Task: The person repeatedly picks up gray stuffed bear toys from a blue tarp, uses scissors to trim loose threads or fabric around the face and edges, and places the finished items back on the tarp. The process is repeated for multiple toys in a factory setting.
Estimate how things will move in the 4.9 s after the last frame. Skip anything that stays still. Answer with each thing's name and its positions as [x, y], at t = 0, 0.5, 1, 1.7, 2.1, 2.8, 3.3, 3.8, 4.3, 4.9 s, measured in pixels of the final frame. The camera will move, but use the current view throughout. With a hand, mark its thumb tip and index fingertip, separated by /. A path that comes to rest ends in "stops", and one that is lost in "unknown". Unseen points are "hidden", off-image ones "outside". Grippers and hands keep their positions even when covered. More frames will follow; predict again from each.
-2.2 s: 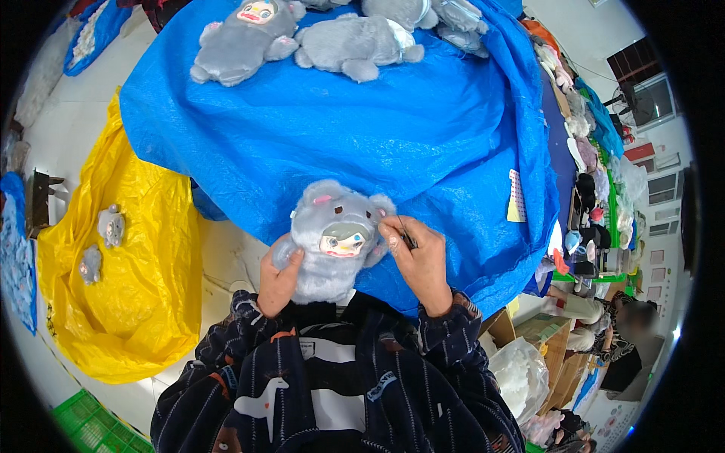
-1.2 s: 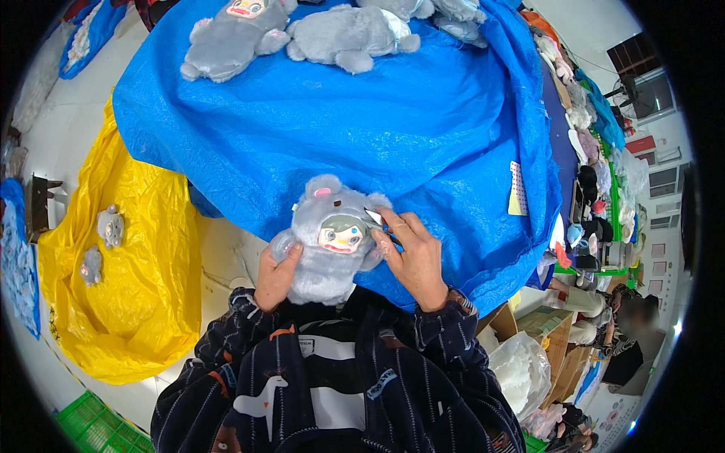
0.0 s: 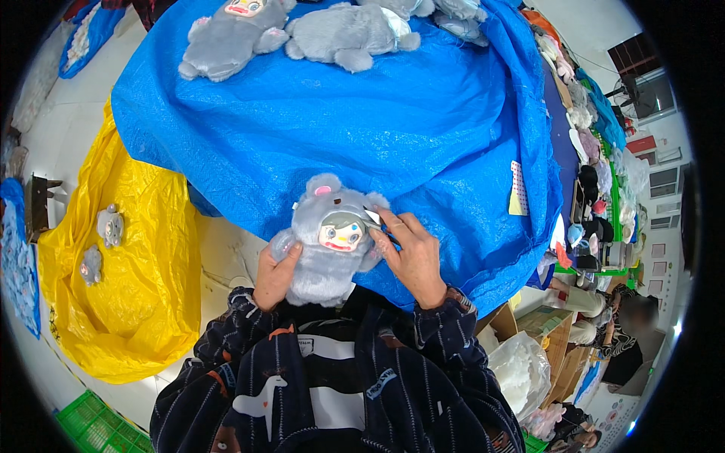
small thread scissors: [378, 222] [379, 221] [382, 229] [392, 229] [387, 229] [383, 229] [383, 228] [374, 222] [396, 211] [428, 233]
right hand: [376, 234]/[383, 214] [376, 233]/[383, 213] [369, 230]/[373, 212] [379, 228]/[381, 214] [377, 233]/[383, 216] [372, 231]/[378, 212] [374, 231]/[380, 213] [368, 228]/[374, 211] [388, 215]/[379, 212] [403, 238]/[403, 248]

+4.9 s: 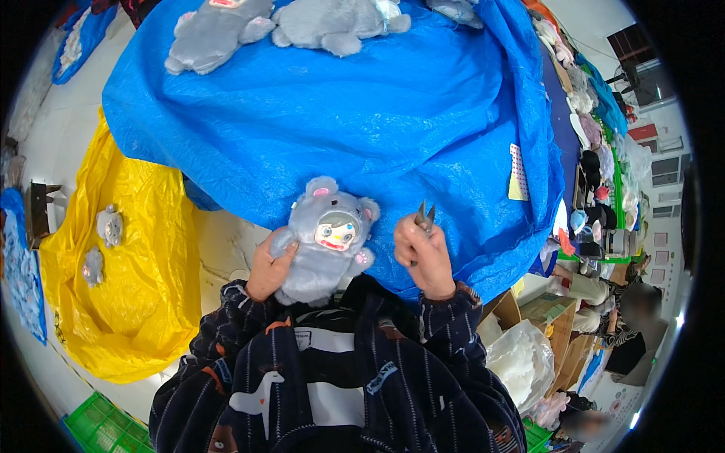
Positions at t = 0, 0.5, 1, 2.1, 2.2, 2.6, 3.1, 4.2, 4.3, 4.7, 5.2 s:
gray plush bear toy: [325, 241] [328, 245] [329, 248] [108, 263] stops
gray plush bear toy: [336, 22] [336, 22] [336, 22] [328, 45] [321, 110] [339, 227] [347, 242] [345, 269] [343, 277] [348, 275] [382, 257]
small thread scissors: [425, 220] [380, 237] [382, 238] [376, 61] [399, 125] [403, 263] [382, 256] [404, 269] [393, 276] [423, 253] [421, 258]
left hand: [296, 245]/[295, 233] [300, 250]/[300, 238] [303, 253]/[301, 239] [254, 235]/[253, 210] [255, 224]/[241, 180] [328, 258]/[308, 206] [322, 278]/[319, 235] [316, 297]/[321, 245] [323, 306]/[330, 244] [333, 281]/[340, 244] [361, 303]/[371, 274]
right hand: [400, 225]/[399, 235] [371, 238]/[375, 222] [377, 234]/[379, 220] [356, 72]/[359, 69] [371, 142]/[375, 129] [393, 265]/[395, 249] [375, 252]/[372, 239] [379, 280]/[384, 272] [371, 289]/[374, 282] [403, 250]/[410, 249] [398, 263]/[399, 241]

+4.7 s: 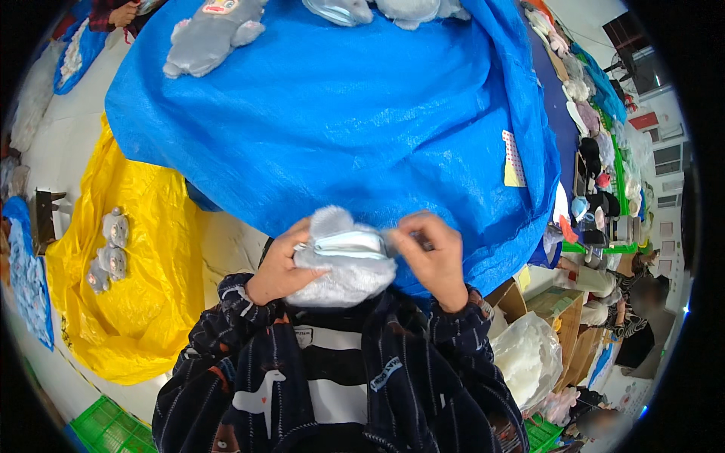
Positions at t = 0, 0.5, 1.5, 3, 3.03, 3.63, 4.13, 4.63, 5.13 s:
gray plush bear toy: [341, 262] [374, 242] [367, 248] [349, 286] [349, 286] [351, 254] [351, 260] [348, 259] [345, 257]
small thread scissors: [417, 239] [416, 246] hidden [386, 251] [386, 251] [412, 234] [418, 224] [413, 225] [410, 223]
left hand: [329, 270]/[334, 233] [357, 292]/[364, 261] [344, 273]/[348, 252] [337, 312]/[352, 294] [336, 312]/[352, 295] [324, 235]/[323, 198] [276, 211]/[302, 229] [314, 241]/[315, 230] [289, 224]/[301, 211]
right hand: [396, 236]/[403, 236] [392, 250]/[393, 229] [368, 284]/[357, 267] [376, 260]/[377, 261] [374, 259]/[374, 261] [381, 237]/[386, 220] [399, 223]/[395, 234] [400, 226]/[389, 241] [391, 230]/[383, 231]

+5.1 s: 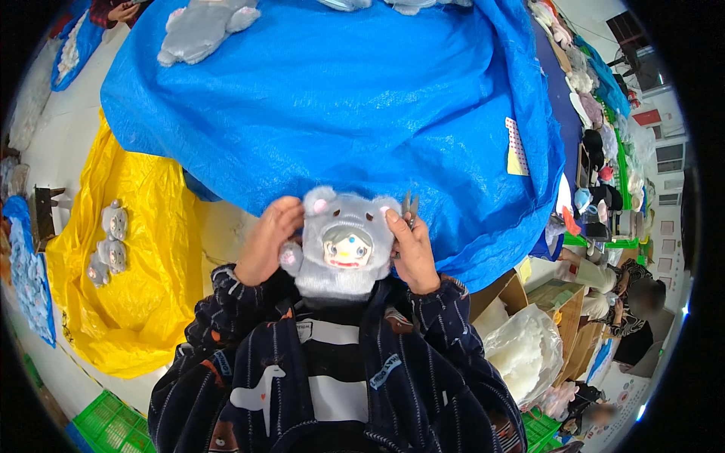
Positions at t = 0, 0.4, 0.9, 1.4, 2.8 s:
gray plush bear toy: [343, 245] [334, 206] [332, 197] [319, 196] [325, 241]
small thread scissors: [410, 210] [440, 198] [431, 209] [395, 218] [333, 218]
left hand: [285, 212]/[298, 198] [312, 234]/[312, 211] [309, 217]/[309, 199] [297, 214]/[299, 199] [311, 226]/[321, 221]
right hand: [391, 217]/[383, 218] [422, 199]/[413, 193] [404, 212]/[402, 220] [379, 213]/[382, 201] [337, 233]/[339, 197]

